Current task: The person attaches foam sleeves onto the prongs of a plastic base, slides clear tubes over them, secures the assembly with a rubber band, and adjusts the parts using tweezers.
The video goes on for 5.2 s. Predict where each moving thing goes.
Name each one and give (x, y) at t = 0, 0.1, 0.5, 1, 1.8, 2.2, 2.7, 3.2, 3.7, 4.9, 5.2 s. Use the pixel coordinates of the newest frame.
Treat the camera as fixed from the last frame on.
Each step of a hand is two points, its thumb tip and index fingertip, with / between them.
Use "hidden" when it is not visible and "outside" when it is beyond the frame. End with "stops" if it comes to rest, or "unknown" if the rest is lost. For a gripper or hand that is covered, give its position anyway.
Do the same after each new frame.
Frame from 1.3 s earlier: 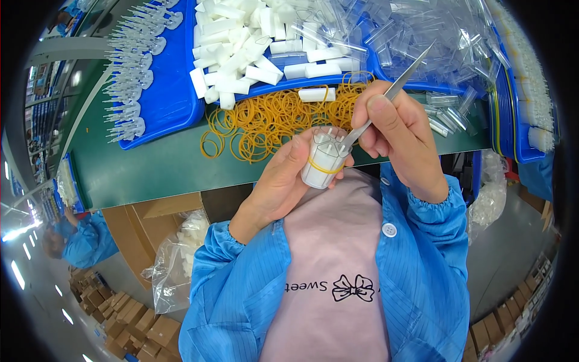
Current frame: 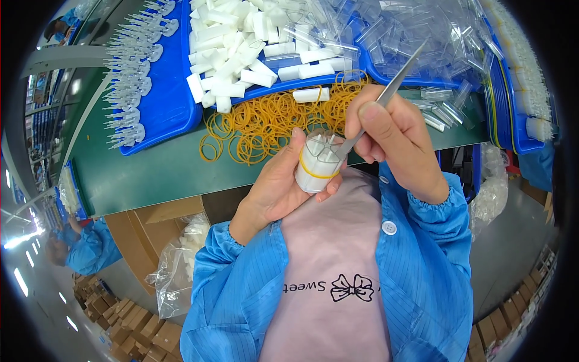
rubber-banded foam and tube assembly: (318, 165) (318, 168) (312, 166) (294, 142) (328, 153) (333, 153) (343, 151) (338, 146) (336, 142) (340, 149) (338, 145)
metal tweezers: (382, 100) (382, 109) (437, 118) (414, 137) (426, 131) stops
left hand: (286, 123)/(340, 143) (288, 126)/(337, 149) (290, 123)/(344, 149) (262, 111)/(321, 113) (287, 134)/(335, 120) (303, 134)/(347, 121) (313, 182)/(312, 93) (325, 144)/(341, 111) (311, 133)/(341, 111) (318, 142)/(350, 118) (329, 146)/(336, 113)
right hand: (372, 102)/(356, 132) (362, 118)/(350, 140) (406, 114)/(389, 108) (423, 140)/(421, 128) (341, 189)/(345, 125) (341, 191)/(355, 120) (349, 188)/(354, 126) (351, 180)/(350, 118) (346, 170)/(348, 106) (350, 169)/(351, 115) (353, 162)/(342, 124)

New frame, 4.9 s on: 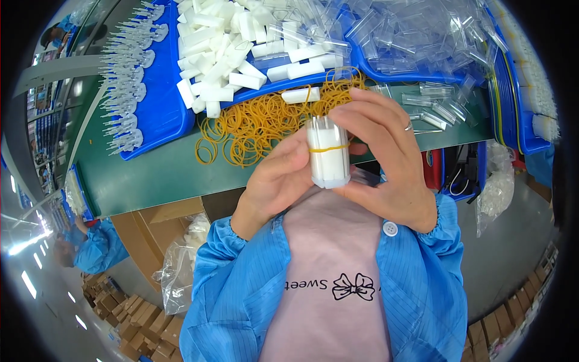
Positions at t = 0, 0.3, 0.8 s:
left hand: (302, 148)/(342, 119) (316, 151)/(328, 113) (301, 134)/(350, 120)
right hand: (342, 173)/(338, 118) (345, 164)/(330, 128) (354, 181)/(354, 98)

